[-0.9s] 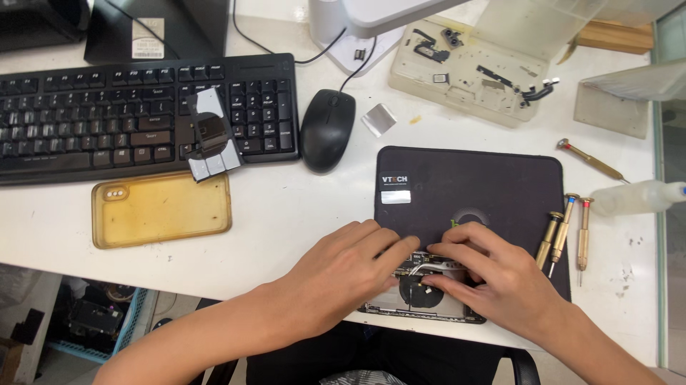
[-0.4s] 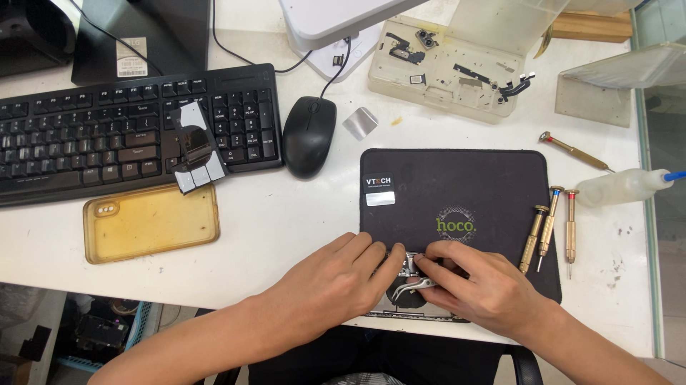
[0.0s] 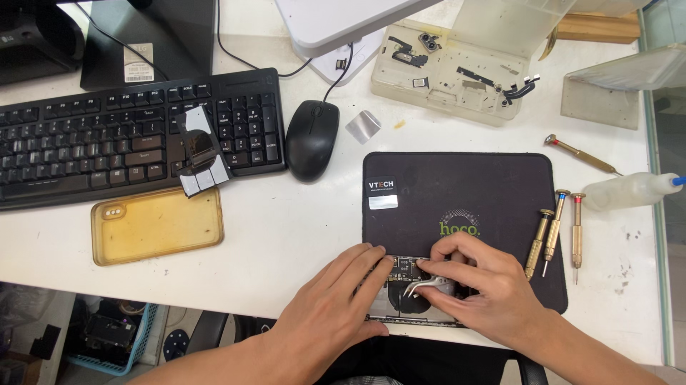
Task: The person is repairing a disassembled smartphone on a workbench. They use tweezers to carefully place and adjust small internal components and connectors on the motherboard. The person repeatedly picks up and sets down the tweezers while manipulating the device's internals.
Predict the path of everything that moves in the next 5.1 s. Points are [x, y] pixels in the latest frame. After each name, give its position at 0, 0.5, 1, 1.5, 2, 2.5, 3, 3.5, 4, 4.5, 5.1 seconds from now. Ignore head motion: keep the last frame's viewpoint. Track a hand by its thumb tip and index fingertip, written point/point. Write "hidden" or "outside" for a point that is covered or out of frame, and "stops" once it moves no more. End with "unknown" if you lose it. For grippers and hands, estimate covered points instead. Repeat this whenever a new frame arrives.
curved metal tweezers: [435, 282] [447, 266] [460, 271] [452, 274] [449, 277] [437, 278] [438, 284] [436, 284] [448, 285] [423, 327] [493, 325]
phone motherboard: [403, 269] [399, 270] [402, 268] [401, 269] [401, 267] [401, 268] [400, 269] [401, 272] [396, 299] [385, 297] [424, 300]
left hand: [385, 337]/[391, 258] [383, 339]/[393, 263] [386, 337]/[393, 257] [385, 340]/[394, 260] [386, 340]/[393, 258] [385, 341]/[394, 262] [386, 336]/[401, 257] [384, 328]/[407, 253] [394, 318]/[405, 252] [369, 331]/[386, 234] [377, 350]/[382, 247]
right hand: [418, 292]/[418, 263] [442, 283]/[438, 257] [458, 293]/[457, 266] [453, 295]/[452, 269] [450, 297]/[447, 273] [436, 293]/[436, 269] [436, 293]/[436, 271] [436, 291]/[437, 270] [444, 292]/[447, 272] [402, 323]/[411, 288] [458, 306]/[453, 303]

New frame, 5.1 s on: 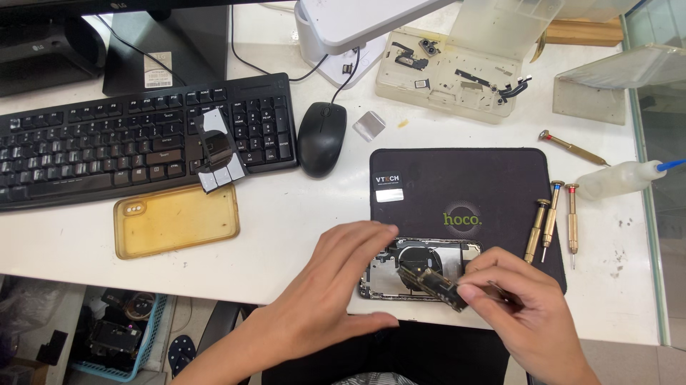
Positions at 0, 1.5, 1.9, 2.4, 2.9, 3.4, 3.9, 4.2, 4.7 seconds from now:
curved metal tweezers: [498, 293] [540, 259] [553, 253] [577, 242] [602, 280] stops
opened smartphone chassis: [418, 269] [427, 288] [427, 288] [427, 288] [428, 280] [421, 276] [419, 281] [415, 290] [412, 288]
phone motherboard: [433, 284] [152, 133] [163, 85] [174, 70] stops
left hand: [390, 329]/[393, 230] [171, 141]/[150, 126] [178, 97]/[159, 76] [185, 83]/[166, 56] [389, 323]/[390, 230] [392, 313]/[399, 257] [388, 321]/[395, 235] [389, 334]/[385, 226] [370, 290]/[413, 231]
right hand: [465, 292]/[461, 289] [515, 235]/[527, 223] [520, 222]/[530, 217] [514, 217]/[528, 203] [484, 236]/[487, 220] [435, 280]/[433, 261] [431, 321]/[435, 249] [427, 333]/[438, 242] [401, 344]/[460, 251]

